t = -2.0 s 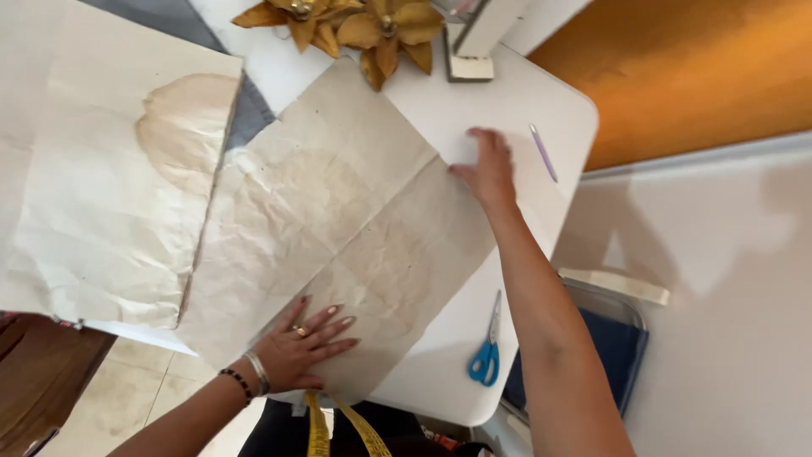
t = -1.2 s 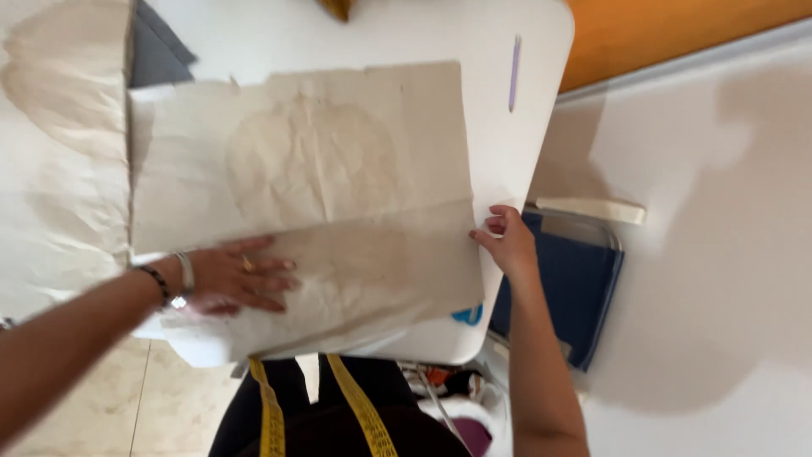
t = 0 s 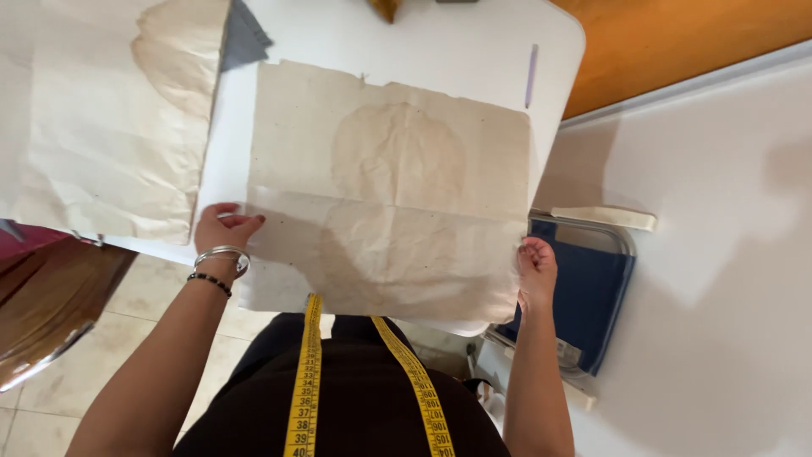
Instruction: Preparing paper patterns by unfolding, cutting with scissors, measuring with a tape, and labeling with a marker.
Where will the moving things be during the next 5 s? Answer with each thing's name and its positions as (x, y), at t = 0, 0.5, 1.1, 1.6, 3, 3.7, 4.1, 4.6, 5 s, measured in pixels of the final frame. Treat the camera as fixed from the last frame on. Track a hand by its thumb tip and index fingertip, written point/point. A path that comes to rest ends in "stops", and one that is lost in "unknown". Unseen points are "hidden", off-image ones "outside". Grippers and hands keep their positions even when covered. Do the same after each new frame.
single stained brown paper sheet: (387, 201) (379, 189) (358, 204) (345, 233) (291, 216) (341, 217) (334, 217) (324, 216) (333, 220)
left hand: (265, 220)/(236, 210) (245, 193)/(223, 185) (194, 175)/(192, 151) (136, 169)/(139, 157) (83, 101)/(101, 106) (325, 264)/(355, 219) (327, 250)/(358, 232) (322, 247)/(357, 232) (330, 240)/(356, 229)
right hand: (522, 248)/(527, 240) (504, 249)/(512, 238) (530, 248)/(539, 233) (563, 256)/(576, 240) (544, 245)/(548, 234) (459, 227)/(469, 213) (367, 312)/(368, 274) (385, 308)/(370, 277) (383, 302)/(375, 280)

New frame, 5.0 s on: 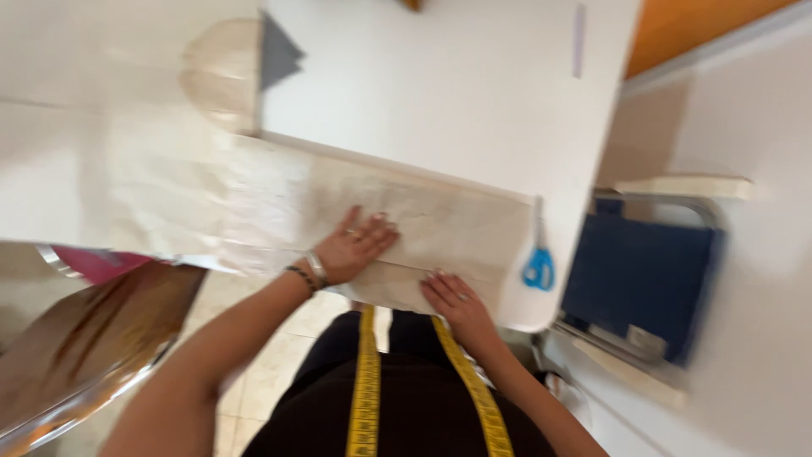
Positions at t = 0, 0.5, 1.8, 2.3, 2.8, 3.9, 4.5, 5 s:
single stained brown paper sheet: (374, 228) (376, 225) (382, 225) (385, 221) (368, 222) (365, 205) (367, 200) (378, 202)
left hand: (374, 249)/(397, 236) (381, 242)/(403, 228) (378, 241)/(403, 225) (378, 243)/(400, 227) (378, 245)/(402, 226) (384, 227)/(409, 210) (385, 218)/(409, 201) (387, 220)/(408, 201)
right hand: (431, 308)/(421, 286) (453, 290)/(433, 275) (463, 302)/(437, 280) (453, 303)/(434, 280) (430, 301)/(426, 275) (407, 210)/(426, 168) (395, 292)/(387, 262) (393, 275)/(389, 253)

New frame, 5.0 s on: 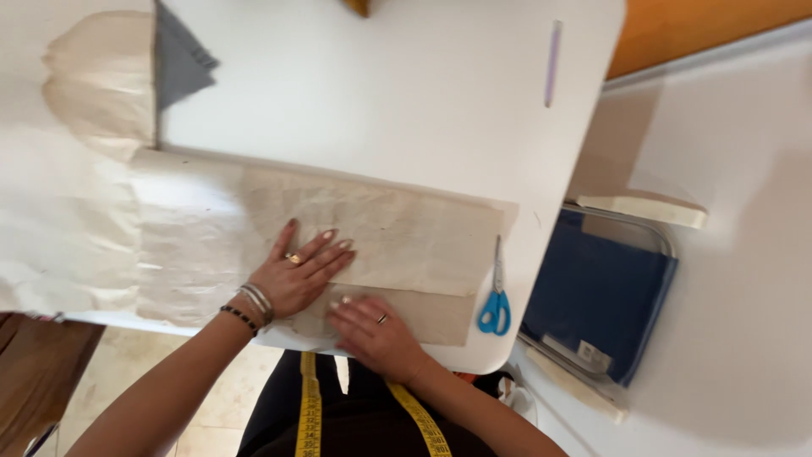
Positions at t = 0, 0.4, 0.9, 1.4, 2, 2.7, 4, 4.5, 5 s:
single stained brown paper sheet: (317, 251) (312, 250) (312, 248) (309, 251) (303, 258) (302, 248) (313, 251) (326, 223) (345, 198)
left hand: (328, 272)/(353, 252) (327, 275)/(348, 254) (372, 216)/(381, 182) (369, 229)/(372, 181) (237, 192)/(203, 129) (315, 220)/(312, 199) (203, 184)/(187, 131) (152, 188)/(160, 176) (232, 299)/(240, 284)
right hand: (335, 337)/(329, 314) (333, 246)/(356, 192) (356, 235)/(361, 199) (418, 229)/(458, 189) (424, 223)/(465, 187) (433, 206)/(486, 188) (450, 230)/(488, 194) (488, 164)/(494, 137) (352, 226)/(366, 214)

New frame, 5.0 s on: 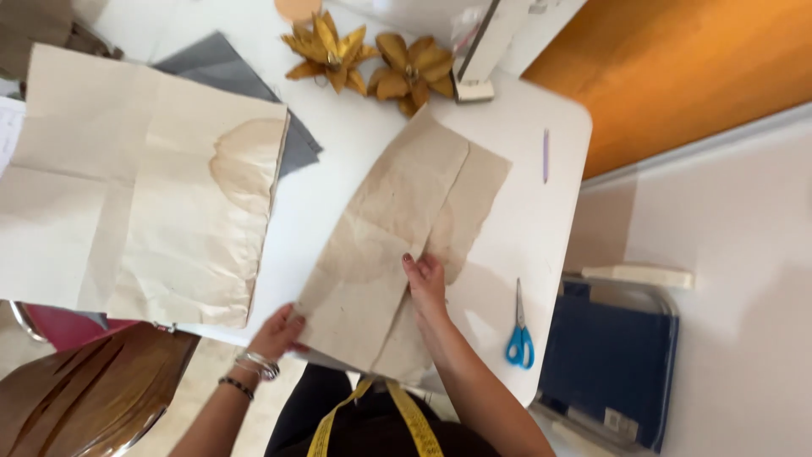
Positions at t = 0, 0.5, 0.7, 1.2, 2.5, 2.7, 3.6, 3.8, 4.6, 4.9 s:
single stained brown paper sheet: (400, 241) (401, 264) (333, 245) (418, 214) (403, 261) (403, 264) (404, 263) (410, 263) stops
left hand: (304, 321)/(309, 312) (311, 312)/(334, 315) (292, 282)/(316, 277) (265, 274)/(265, 262) (294, 315)/(281, 310) (295, 314)/(280, 309) (293, 313)/(280, 307) (295, 309)/(283, 303) (300, 265)/(293, 263) (322, 262)/(311, 256)
right hand: (407, 257)/(415, 253) (331, 282)/(355, 224) (262, 323)/(270, 261) (505, 297)/(521, 276) (497, 301)/(510, 292) (501, 298)/(510, 293) stops

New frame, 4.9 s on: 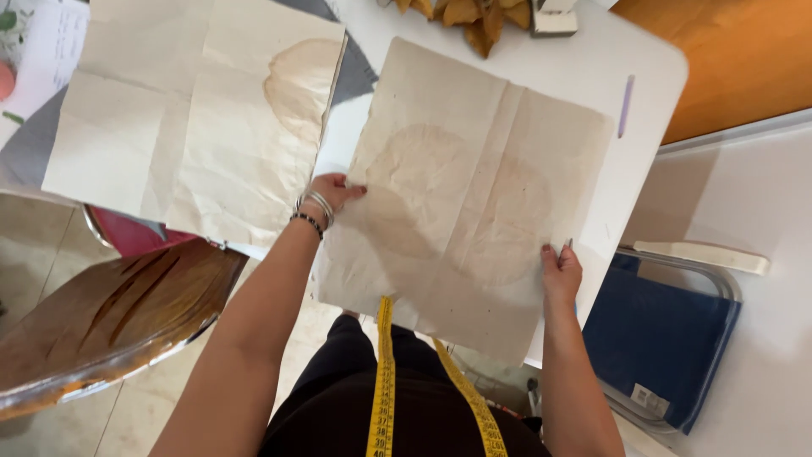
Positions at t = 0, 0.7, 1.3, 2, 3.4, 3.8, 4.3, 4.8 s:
blue-handled scissors: (571, 311) (571, 311) (571, 311) (571, 311) (559, 293) (558, 292) (563, 301) (529, 318)
left hand: (366, 194)/(355, 187) (343, 196)/(333, 182) (383, 237)/(360, 193) (382, 232)/(362, 188) (430, 327)/(452, 298) (431, 323)/(453, 309) (419, 319)/(452, 307) (435, 317)/(456, 308)
right hand: (548, 249)/(551, 245) (546, 249)/(551, 248) (547, 249)/(555, 248) (547, 244)/(555, 243) (558, 307)/(573, 293) (555, 314)/(573, 298) (559, 323)/(570, 311) (519, 336)/(530, 318)

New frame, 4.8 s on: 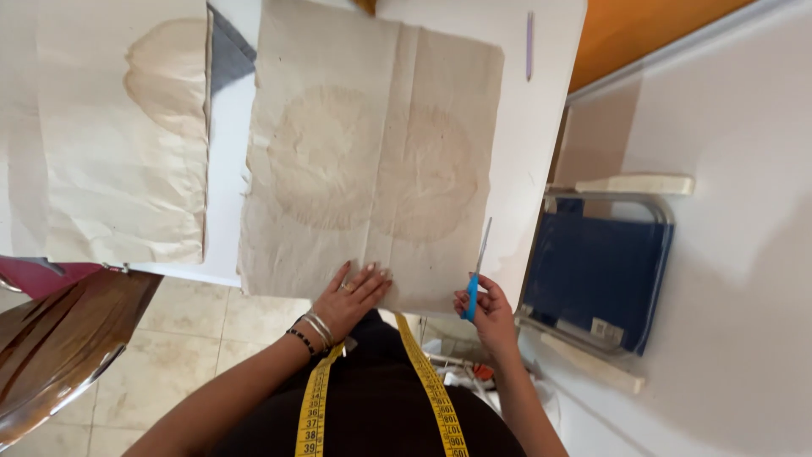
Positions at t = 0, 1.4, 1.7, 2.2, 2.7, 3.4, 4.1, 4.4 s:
single stained brown paper sheet: (370, 159) (369, 181) (368, 190) (367, 186) (369, 161) (367, 189) stops
blue-handled scissors: (476, 277) (391, 336) (389, 336) (389, 330) (388, 331) (384, 331) stops
left hand: (374, 297)/(392, 284) (372, 298)/(373, 305) (390, 301)/(388, 307) (388, 302)/(386, 310) (385, 302)/(382, 312) stops
right hand: (463, 298)/(473, 278) (389, 362)/(391, 340) (388, 360)/(389, 337) (389, 355)/(389, 336) (377, 354)/(380, 332) (384, 361)/(381, 334) (379, 357)/(378, 332) (379, 356)/(378, 333)

